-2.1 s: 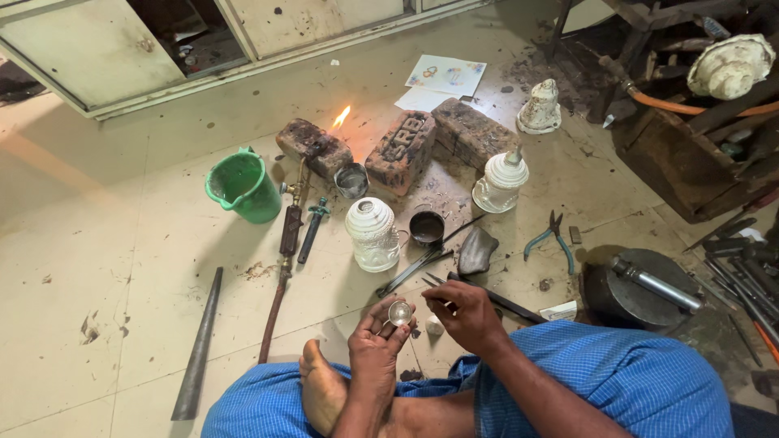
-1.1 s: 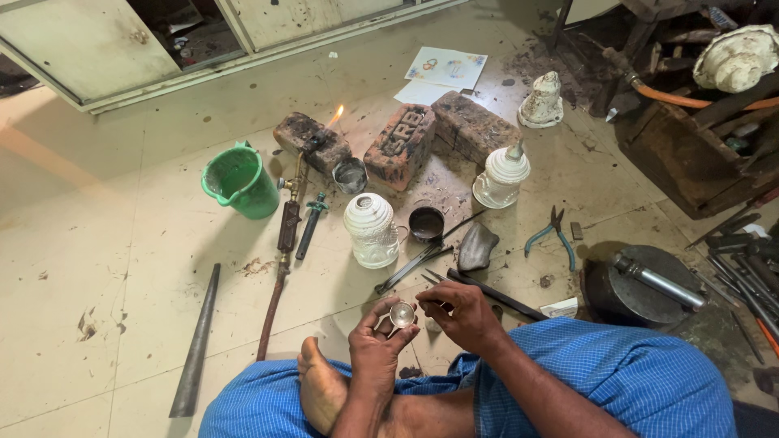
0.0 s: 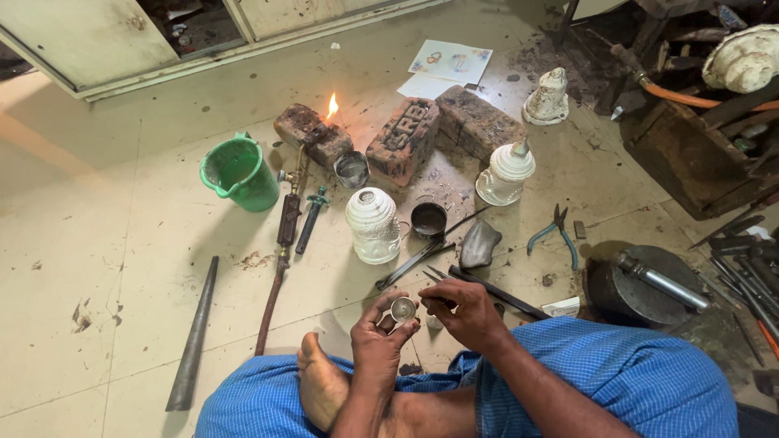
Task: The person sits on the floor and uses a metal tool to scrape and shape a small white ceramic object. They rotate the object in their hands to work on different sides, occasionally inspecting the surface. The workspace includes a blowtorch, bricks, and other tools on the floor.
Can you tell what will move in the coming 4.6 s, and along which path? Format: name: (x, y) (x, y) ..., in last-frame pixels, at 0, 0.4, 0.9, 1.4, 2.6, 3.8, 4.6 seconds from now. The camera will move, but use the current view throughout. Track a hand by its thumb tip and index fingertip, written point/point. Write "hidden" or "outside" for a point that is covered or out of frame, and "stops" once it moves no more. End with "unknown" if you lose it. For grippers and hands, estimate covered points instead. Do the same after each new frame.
left hand: (414, 322)/(403, 294) (415, 322)/(404, 292) (415, 320)/(401, 289) (399, 305)/(421, 305) (398, 305)/(425, 314) (409, 311)/(417, 308) (409, 311)/(415, 309)

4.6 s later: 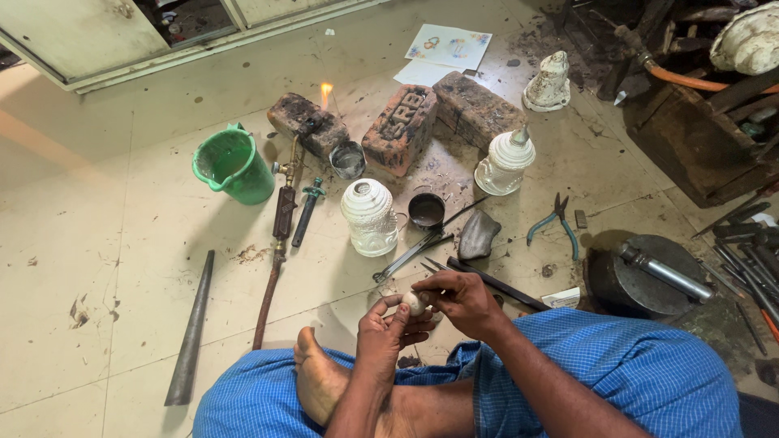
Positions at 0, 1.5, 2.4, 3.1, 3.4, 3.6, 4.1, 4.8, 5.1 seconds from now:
left hand: (406, 301)/(412, 299) (403, 299)/(411, 296) (406, 302)/(404, 286) (415, 312)/(404, 282) (417, 315)/(404, 286) (417, 314)/(405, 285) (416, 314)/(404, 288) stops

